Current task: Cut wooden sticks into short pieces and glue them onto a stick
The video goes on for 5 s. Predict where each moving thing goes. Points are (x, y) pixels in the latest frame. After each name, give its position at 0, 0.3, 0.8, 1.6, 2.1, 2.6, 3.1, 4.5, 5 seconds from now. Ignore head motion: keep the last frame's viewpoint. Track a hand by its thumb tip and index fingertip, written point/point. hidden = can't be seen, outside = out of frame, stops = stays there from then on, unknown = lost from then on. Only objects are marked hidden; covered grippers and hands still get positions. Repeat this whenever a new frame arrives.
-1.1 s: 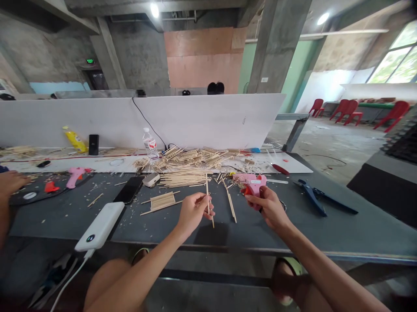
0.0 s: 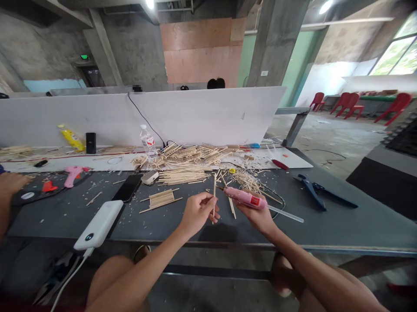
pink hot glue gun: (248, 199) (248, 199) (249, 198) (248, 196) (266, 170) (262, 170) stops
long wooden stick: (214, 198) (214, 198) (216, 198) (219, 198) (209, 194) (189, 188) (187, 187) (212, 202) (212, 201)
left hand: (219, 198)/(218, 203) (218, 198)/(219, 203) (219, 199)/(220, 203) (221, 201)/(223, 207) (213, 195)/(213, 199) (194, 189)/(193, 191) (191, 189)/(191, 191) (141, 177)/(134, 175) (143, 181)/(130, 177)
right hand: (234, 202)/(234, 199) (235, 202)/(234, 198) (236, 201)/(233, 193) (237, 198)/(232, 189) (258, 174)/(261, 181) (264, 169)/(269, 174) (206, 198)/(202, 196) (211, 199)/(214, 208) (211, 200)/(214, 208)

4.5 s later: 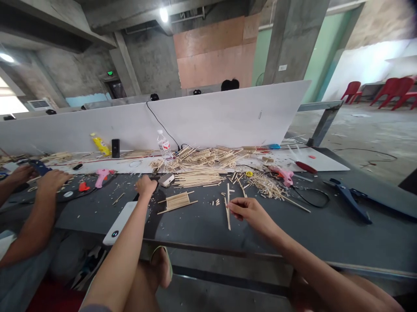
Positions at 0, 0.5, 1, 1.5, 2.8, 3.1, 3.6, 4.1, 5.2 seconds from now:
right hand: (228, 202)/(231, 211) (227, 203)/(231, 212) (228, 203)/(231, 211) (229, 202)/(230, 210) (239, 192)/(239, 191) (240, 192)/(239, 191) (239, 193)/(238, 192) (239, 193)/(237, 193) (237, 194)/(236, 195)

